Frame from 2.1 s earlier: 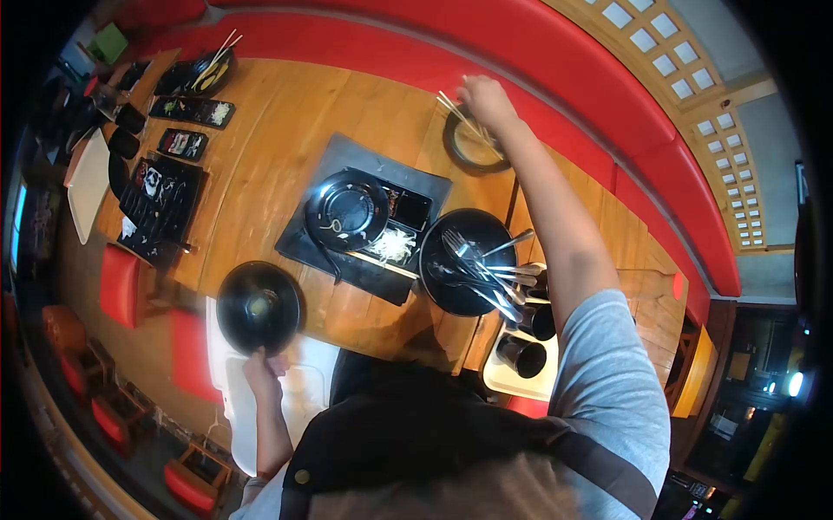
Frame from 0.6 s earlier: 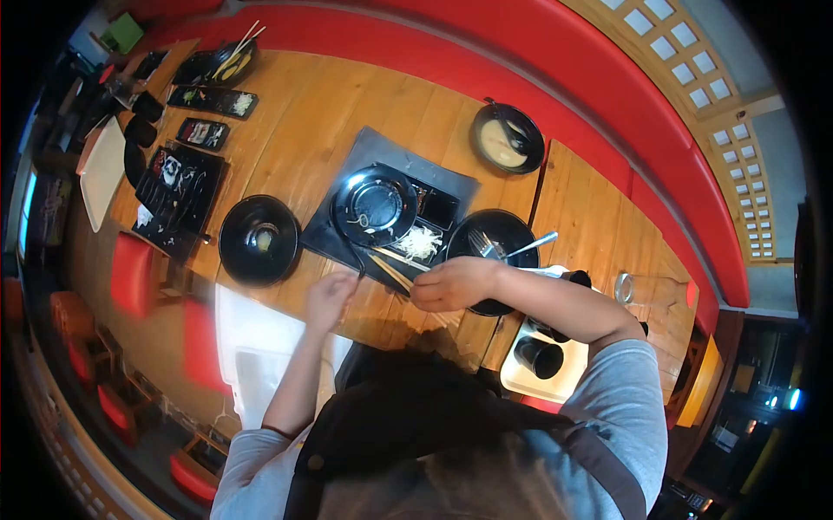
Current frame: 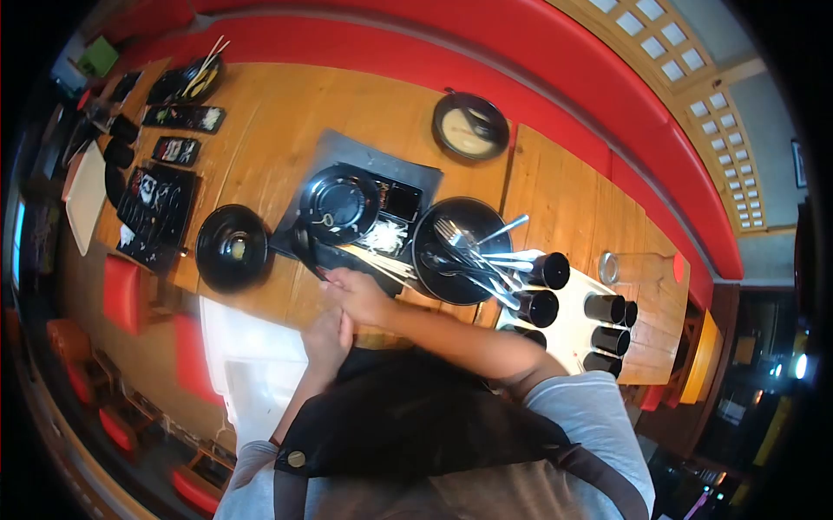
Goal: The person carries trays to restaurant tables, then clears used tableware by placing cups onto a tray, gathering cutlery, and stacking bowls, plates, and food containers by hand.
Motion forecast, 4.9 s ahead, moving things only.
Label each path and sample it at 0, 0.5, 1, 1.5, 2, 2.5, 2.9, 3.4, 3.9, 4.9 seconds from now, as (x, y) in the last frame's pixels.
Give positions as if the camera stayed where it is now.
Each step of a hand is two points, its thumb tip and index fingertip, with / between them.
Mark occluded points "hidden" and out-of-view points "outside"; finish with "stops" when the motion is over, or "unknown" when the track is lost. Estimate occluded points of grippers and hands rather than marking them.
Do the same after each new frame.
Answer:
black bowl with creamy soup: (470, 127) (470, 127) (470, 127) (470, 127) (470, 127) (468, 129) (461, 123) (271, 183) (227, 253) (229, 248)
black soup ladle: (307, 251) (454, 257) hidden hidden hidden hidden hidden hidden hidden hidden
black soup ladle: (472, 118) (472, 118) (455, 106) (492, 122) (469, 251) hidden hidden hidden hidden hidden
left hand: (347, 311)/(344, 312) (379, 303)/(379, 288) (303, 324)/(304, 311) (329, 276)/(334, 262) (295, 267)/(295, 254) (247, 284)/(241, 275) (212, 287)/(220, 282) (184, 299)/(198, 284) (191, 294)/(202, 280) (391, 306)/(400, 305)
right hand: (328, 286)/(331, 283) (483, 265)/(489, 262) (446, 90)/(453, 87) (508, 134)/(516, 133) (522, 241)/(525, 243) (505, 138)/(501, 147) (500, 134)/(495, 139) (316, 145)/(315, 148) (239, 223)/(245, 221) (477, 282)/(487, 242)

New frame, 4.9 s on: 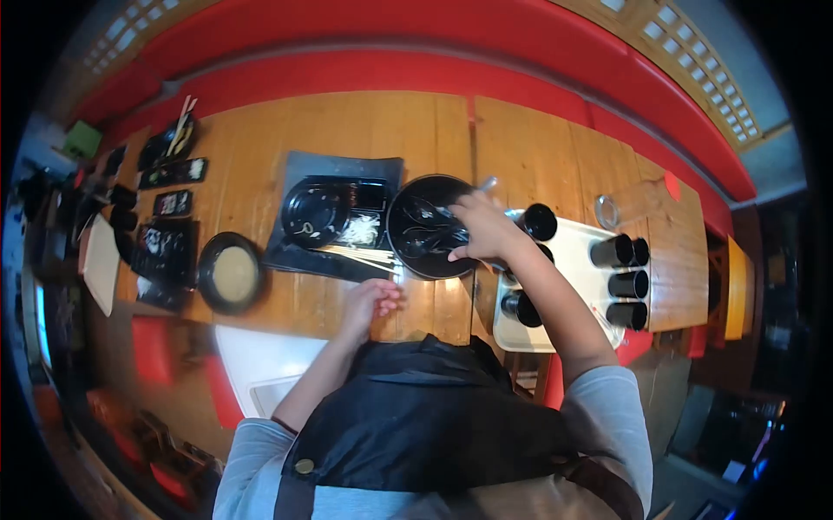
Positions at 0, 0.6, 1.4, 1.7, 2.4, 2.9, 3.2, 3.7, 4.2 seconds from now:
large black bowl of cutlery: (436, 227) (436, 227) (436, 227) (436, 227) (436, 227) (445, 225) (451, 213) (598, 293) (591, 169)
large square black plate: (335, 216) (331, 216) (330, 187) (321, 184) (328, 180) stops
left hand: (378, 290)/(388, 287) (316, 267)/(314, 267) (300, 234)/(292, 230) (272, 208)/(272, 203) (405, 276)/(412, 273) (418, 262)/(417, 241) (417, 251)/(412, 226) (554, 300)/(561, 283) (559, 182)/(561, 173)
right hand: (456, 249)/(455, 208) (378, 162)/(377, 161) (388, 154)/(386, 152) (354, 131)/(355, 133) (506, 261)/(511, 239) (561, 276)/(565, 255) (628, 314)/(630, 308) (645, 313)/(629, 304) (656, 298)/(641, 290)

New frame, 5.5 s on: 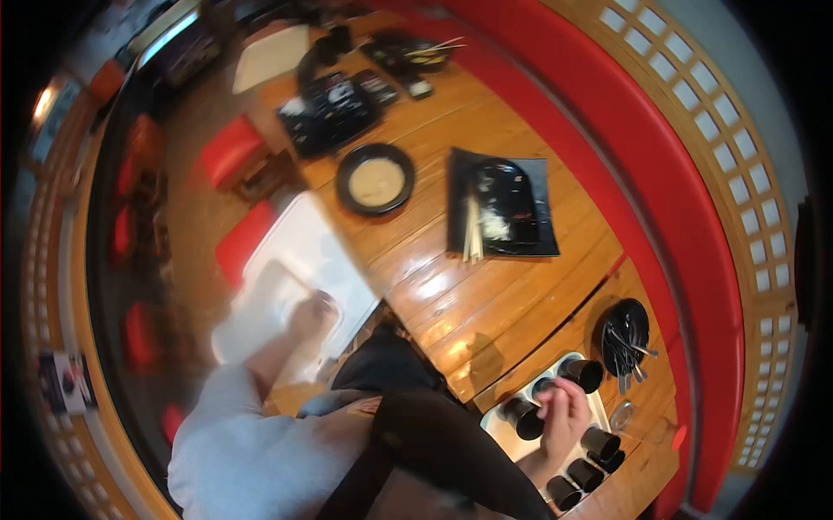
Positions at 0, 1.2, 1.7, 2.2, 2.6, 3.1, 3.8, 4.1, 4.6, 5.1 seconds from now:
white plastic high chair: (294, 292) (280, 333) (245, 400) (232, 453) (230, 438) (235, 434) (285, 413) hidden hidden hidden
crumpled white napkin: hidden (227, 437) (227, 437) (227, 437) (227, 437) (337, 485) (539, 502) (540, 505) (590, 511) (524, 183)
left hand: (322, 309)/(326, 306) (212, 382)/(208, 369) (190, 458)/(185, 444) (226, 511)/(221, 501) (219, 497)/(214, 488) (214, 490)/(210, 488) (321, 337)/(318, 316) (382, 331)/(392, 323) (306, 175)/(302, 161) (445, 239)/(448, 252)
right hand: (560, 396)/(557, 385) (357, 336)/(357, 331) (323, 430)/(322, 423) (261, 436)/(266, 422) (270, 413)/(274, 400) (258, 399)/(258, 395) (541, 486)/(541, 480) (538, 477)/(540, 475) (623, 476)/(631, 472) (506, 235)/(535, 245)

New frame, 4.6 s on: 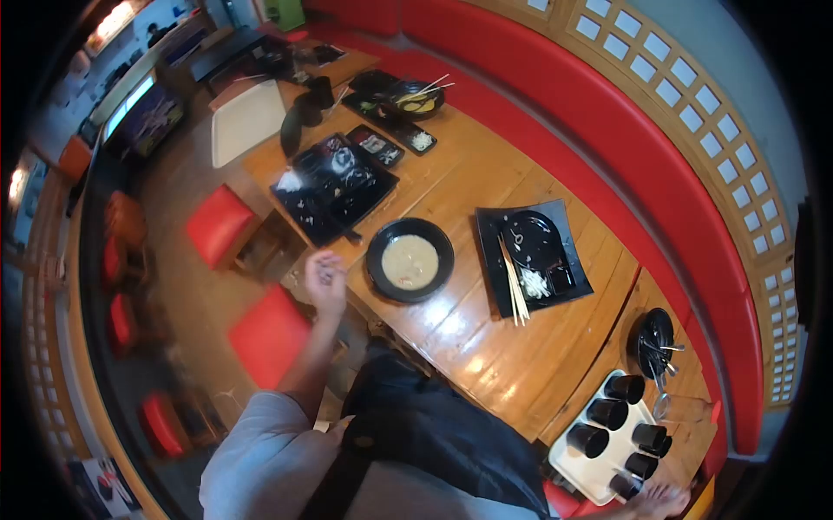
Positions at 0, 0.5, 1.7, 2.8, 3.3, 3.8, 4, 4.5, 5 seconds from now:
crumpled white napkin: (660, 493) (634, 310) (641, 455) (632, 458) (637, 453) (664, 460) (676, 439) hidden hidden
left hand: (344, 271)/(336, 256) (519, 324)/(520, 332) (546, 351)/(542, 350) (512, 341)/(511, 337) (511, 340)/(510, 338) (531, 348)/(531, 343) (541, 351)/(543, 345) (500, 327)/(500, 323) (467, 263)/(471, 258)
right hand: (679, 458)/(684, 453) (584, 320)/(607, 321) (629, 452)/(631, 453) (626, 456)/(628, 456) (626, 449)/(626, 452) (657, 454)/(661, 456) (669, 437)/(674, 437) (669, 436)/(671, 436) (520, 307)/(537, 306)

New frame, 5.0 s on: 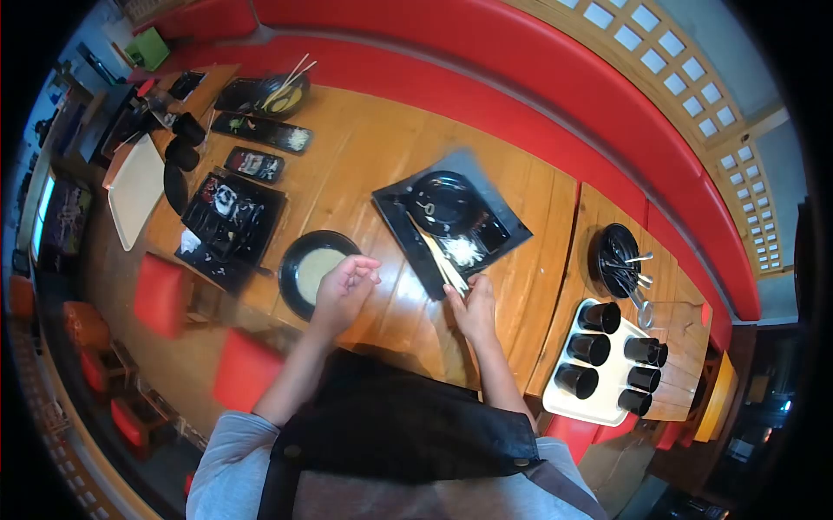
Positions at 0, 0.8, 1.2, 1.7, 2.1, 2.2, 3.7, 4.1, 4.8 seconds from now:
pair of wooden chopsticks: (441, 263) (455, 283) (668, 371) (660, 356) stops
pair of wooden chopsticks: (446, 261) (455, 282) (668, 371) (659, 356) stops
metal spoon: (260, 270) (260, 270) (260, 270) (260, 270) (260, 270) (260, 270) (279, 196) (280, 209) (307, 186)
bunch of black divided sauce trays: (232, 209) (232, 209) (232, 209) (232, 209) (232, 209) (232, 209) (225, 216) (225, 216) (230, 191)
left hand: (373, 276)/(376, 267) (328, 226)/(333, 219) (449, 265)/(452, 258) (445, 303)/(445, 295) (363, 297)/(364, 287) (329, 298)/(332, 291) (199, 171)/(212, 186) (197, 174)/(209, 187) (197, 137)/(225, 156)
right hand: (455, 287)/(474, 279) (484, 325)/(484, 326) (673, 403)/(671, 402) (673, 353)/(675, 358) (676, 318)/(673, 310) (573, 310)/(571, 306) (257, 226)/(261, 235) (261, 223)/(252, 240) (284, 205)/(270, 233)

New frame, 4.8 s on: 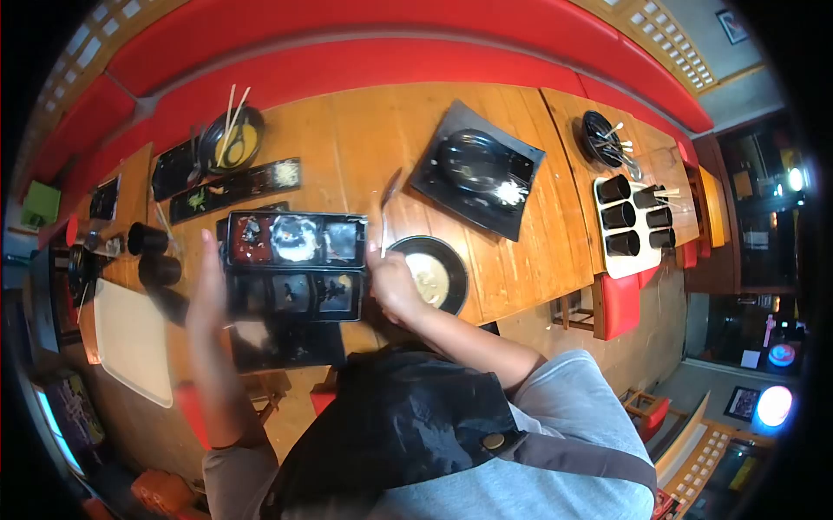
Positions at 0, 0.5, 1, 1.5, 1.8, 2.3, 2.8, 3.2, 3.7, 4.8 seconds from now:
small round black plate: (470, 160) (470, 160) (470, 160) (471, 161) (462, 164) (419, 191) (396, 183) (402, 180) (403, 179) (388, 185)
metal spoon: (387, 208) (608, 228) (594, 223) (583, 155) (525, 120) (542, 137) (543, 141) (549, 132) (614, 176) (468, 153)
bunch of black divided sauce trays: (294, 265) (557, 251) (560, 244) (568, 240) stops
black three-compartment sauce tray: (515, 165) (515, 165) (515, 165) (515, 165) (515, 165) (499, 157) (497, 157) (503, 157) (567, 211) (580, 223)
black three-compartment sauce tray: (505, 191) (505, 191) (505, 191) (505, 191) (505, 191) (505, 191) (505, 191) (505, 191) (505, 191) (486, 175)
left hand: (206, 232)/(247, 234) (514, 208)/(530, 226) (540, 218)/(527, 232) (461, 144)/(452, 150) (444, 151)/(445, 158) (400, 185)/(400, 191) (372, 175)/(371, 182) (381, 172)/(380, 178) (382, 171)/(380, 177) (365, 182)/(366, 187)
right hand: (373, 240)/(370, 277) (601, 247)/(591, 265) (591, 239)/(585, 253) (582, 187)/(580, 185) (521, 159)/(519, 159) (537, 159)/(538, 169) (532, 166)/(536, 172) (539, 166)/(543, 172) (604, 213)/(606, 216) (502, 195)/(511, 169)

